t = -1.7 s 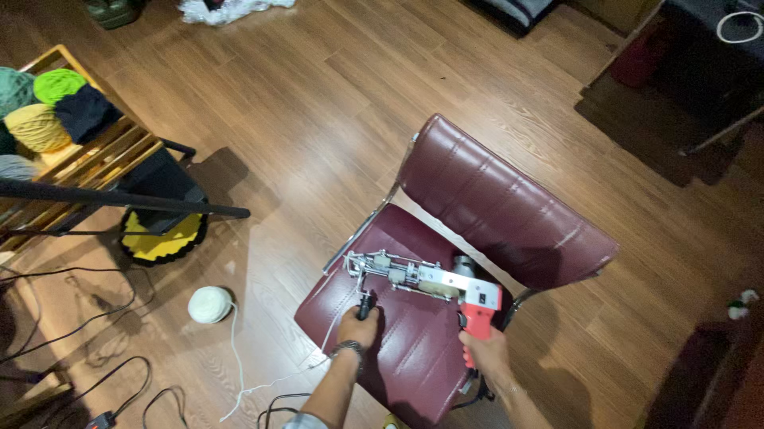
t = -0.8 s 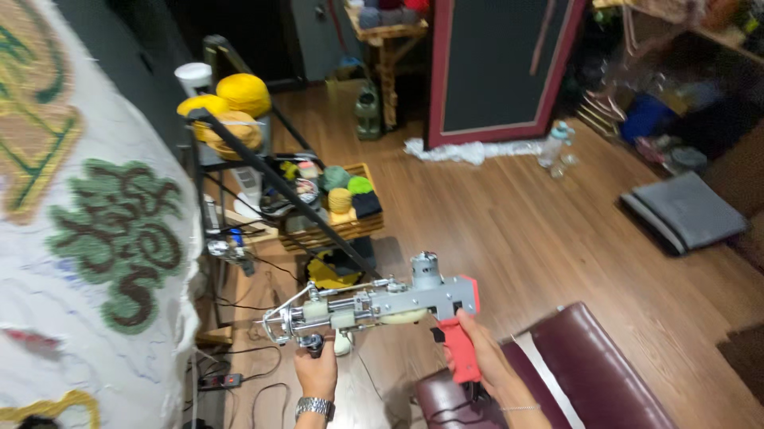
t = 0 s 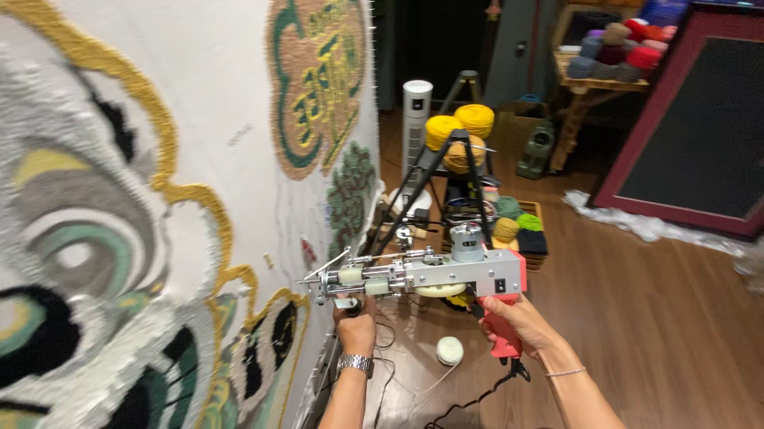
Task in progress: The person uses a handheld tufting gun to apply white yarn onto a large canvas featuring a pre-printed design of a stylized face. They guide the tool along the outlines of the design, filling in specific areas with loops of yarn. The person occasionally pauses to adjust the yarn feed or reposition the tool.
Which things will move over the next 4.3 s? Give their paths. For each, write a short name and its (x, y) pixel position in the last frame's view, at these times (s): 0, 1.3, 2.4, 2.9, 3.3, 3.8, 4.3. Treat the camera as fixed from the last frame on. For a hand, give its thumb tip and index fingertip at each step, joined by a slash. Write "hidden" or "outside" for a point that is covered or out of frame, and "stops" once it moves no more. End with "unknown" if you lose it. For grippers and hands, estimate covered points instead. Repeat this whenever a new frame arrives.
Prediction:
grey and red tufting gun: (427, 275) (336, 292) outside outside outside (297, 333) (329, 295)
strand of white yarn: (400, 384) (331, 367) (364, 331) (345, 346) (329, 359) (317, 388) (302, 426)
left hand: (370, 296)/(351, 293) (280, 340)/(299, 339) (238, 385)/(251, 373) (227, 411)/(242, 395) (217, 413)/(230, 396) (228, 377)/(240, 386) (253, 365)/(252, 359)
right hand: (486, 300)/(485, 300) (419, 295)/(383, 292) (418, 199)/(411, 201) unknown

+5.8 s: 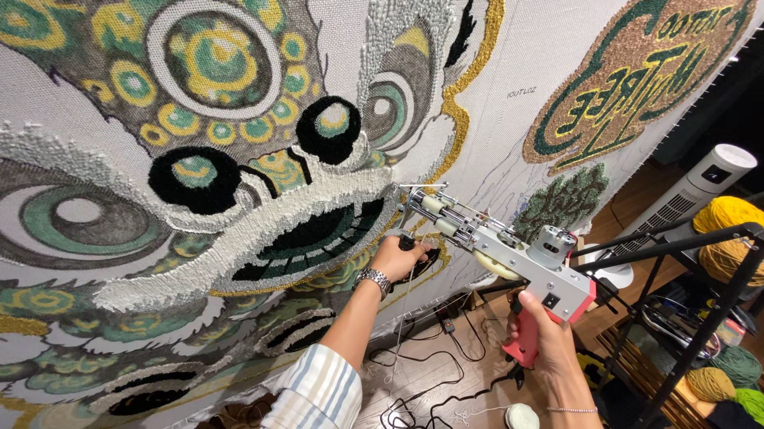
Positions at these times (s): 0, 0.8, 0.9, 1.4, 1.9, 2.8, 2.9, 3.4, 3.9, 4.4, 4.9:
grey and red tufting gun: (504, 256) (487, 237) (482, 234) (469, 238) (467, 238) (456, 225) (456, 224) (463, 225) (505, 233) (525, 241) (531, 255)
strand of white yarn: (402, 310) (403, 301) (402, 298) (397, 288) (394, 287) (422, 270) (425, 277) (422, 274) (422, 291) (437, 303) (425, 307)
left hand: (427, 247)/(426, 252) (420, 229)/(413, 236) (417, 226)/(409, 234) (402, 225)/(401, 227) (407, 224)/(393, 226) (393, 201)/(378, 215) (393, 199)/(379, 213) (407, 202)/(393, 209) (442, 224)/(438, 224) (451, 236)/(448, 238) (449, 240)/(441, 240)
right hand: (523, 296)/(522, 297) (500, 275)/(503, 276) (492, 273)/(496, 275) (474, 278)/(478, 283) (473, 278)/(477, 285) (463, 269)/(467, 284) (463, 268)/(468, 284) (471, 271)/(477, 284) (527, 285)/(525, 284) (549, 299)/(535, 288) (550, 311)/(539, 308)

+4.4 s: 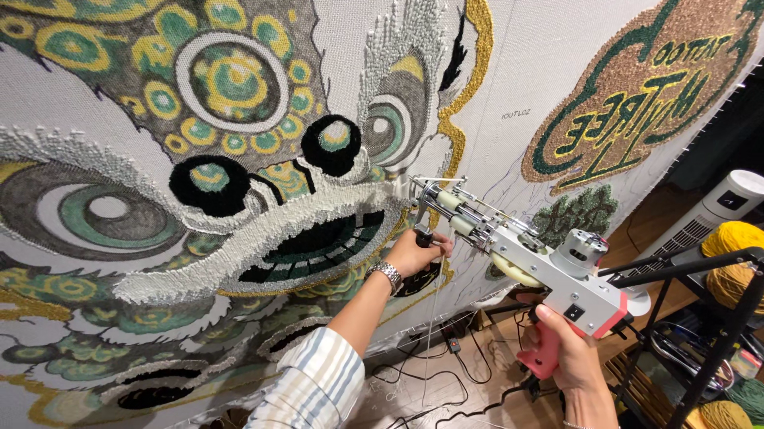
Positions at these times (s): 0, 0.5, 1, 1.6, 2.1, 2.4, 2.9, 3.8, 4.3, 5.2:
grey and red tufting gun: (521, 254) (527, 268) (499, 268) (492, 258) (459, 249) (450, 246) (451, 240) (449, 230) (451, 228) (500, 244)
strand of white yarn: (434, 312) (423, 316) (415, 323) (415, 314) (412, 300) (417, 296) (425, 289) (435, 280) (417, 278) (434, 294)
left hand: (450, 247)/(448, 249) (448, 251)/(441, 251) (428, 264)/(430, 268) (425, 257)/(420, 261) (414, 237)/(405, 244) (401, 226)/(389, 237) (400, 217)/(387, 231) (398, 206)/(386, 216) (401, 202)/(390, 212) (441, 232)/(439, 232)
right hand: (541, 310)/(529, 300) (544, 324)/(535, 321) (513, 314)/(509, 316) (504, 300)/(495, 301) (466, 288)/(470, 295) (456, 288)/(461, 298) (456, 282)/(460, 293) (452, 271)/(457, 289) (455, 271)/(459, 287) (518, 295)/(518, 292)

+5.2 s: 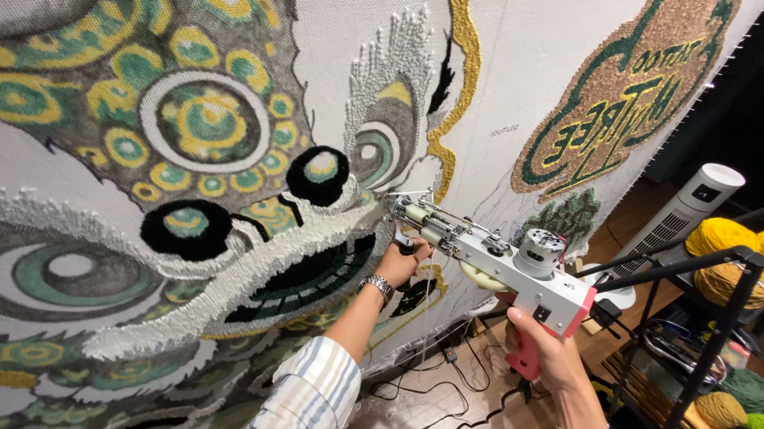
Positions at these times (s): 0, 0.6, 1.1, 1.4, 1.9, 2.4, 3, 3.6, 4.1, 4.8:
grey and red tufting gun: (489, 259) (515, 274) (494, 282) (489, 281) (482, 273) (455, 264) (444, 260) (442, 256) (444, 252) (460, 254)
strand of white yarn: (427, 312) (432, 333) (425, 339) (418, 338) (415, 336) (406, 324) (415, 310) (426, 307) (417, 305) (434, 309)
left hand: (429, 248)/(427, 248) (444, 268)/(440, 268) (425, 282)/(428, 285) (419, 283)/(422, 286) (415, 275)/(413, 279) (408, 260)/(405, 266) (391, 245)/(380, 254) (389, 239)/(377, 250) (387, 232)/(377, 242) (412, 237)/(401, 232)
right hand: (512, 312)/(512, 309) (547, 333)/(528, 320) (519, 334)/(517, 332) (510, 329)/(504, 325) (501, 318)/(498, 316) (471, 310)/(475, 314) (455, 306)/(460, 314) (453, 302)/(460, 314) (454, 299)/(459, 309) (475, 304)/(478, 308)

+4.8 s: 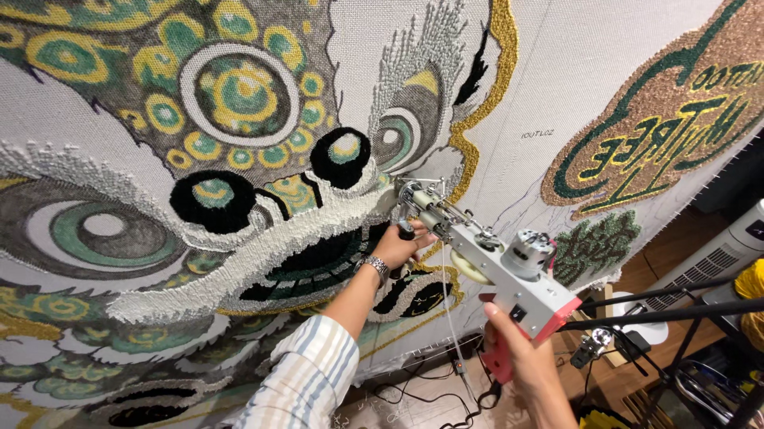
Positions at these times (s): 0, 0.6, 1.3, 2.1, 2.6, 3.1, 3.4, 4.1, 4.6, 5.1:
grey and red tufting gun: (481, 259) (528, 271) (565, 270) (588, 297) (475, 273) (472, 298) (448, 299) (484, 275) (534, 285) (540, 288)
strand of white yarn: (449, 312) (460, 326) (481, 330) (494, 324) (573, 407) (612, 264) (595, 255) (443, 340) (430, 350) (436, 342)
left hand: (434, 237)/(423, 231) (466, 261)/(453, 252) (484, 261)/(480, 251) (494, 272)/(489, 280) (426, 255)/(417, 257) (428, 273)/(424, 276) (404, 274)/(399, 276) (412, 264)/(410, 267) (440, 284)/(445, 282) (457, 279)/(453, 280)
right hand: (490, 310)/(494, 314) (553, 332)/(539, 319) (603, 334)/(591, 310) (504, 342)/(496, 324) outside (705, 176)/(665, 182) (633, 185)/(613, 199) (561, 371)/(538, 331) (567, 333)/(553, 326) (563, 338)/(555, 334)

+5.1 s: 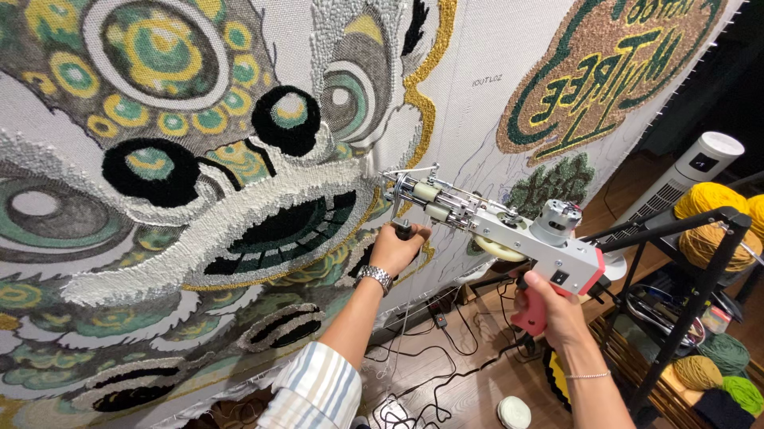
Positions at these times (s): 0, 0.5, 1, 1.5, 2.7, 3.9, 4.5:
grey and red tufting gun: (504, 232) (479, 233) (473, 230) (468, 224) (416, 222) (420, 209) (464, 210)
strand of white yarn: (409, 298) (401, 298) (397, 295) (395, 293) (389, 272) (401, 267) (400, 272)
left hand: (424, 235)/(421, 237) (409, 237)/(406, 239) (406, 233)/(405, 239) (401, 231)/(399, 236) (356, 203)/(344, 209) (355, 184)/(347, 196) (414, 203)/(409, 198)
right hand: (527, 276)/(520, 274) (500, 271)/(501, 273) (494, 267)/(489, 272) (487, 261)/(486, 262) (423, 263)/(430, 283) (427, 255)/(433, 271) (485, 261)/(482, 260)

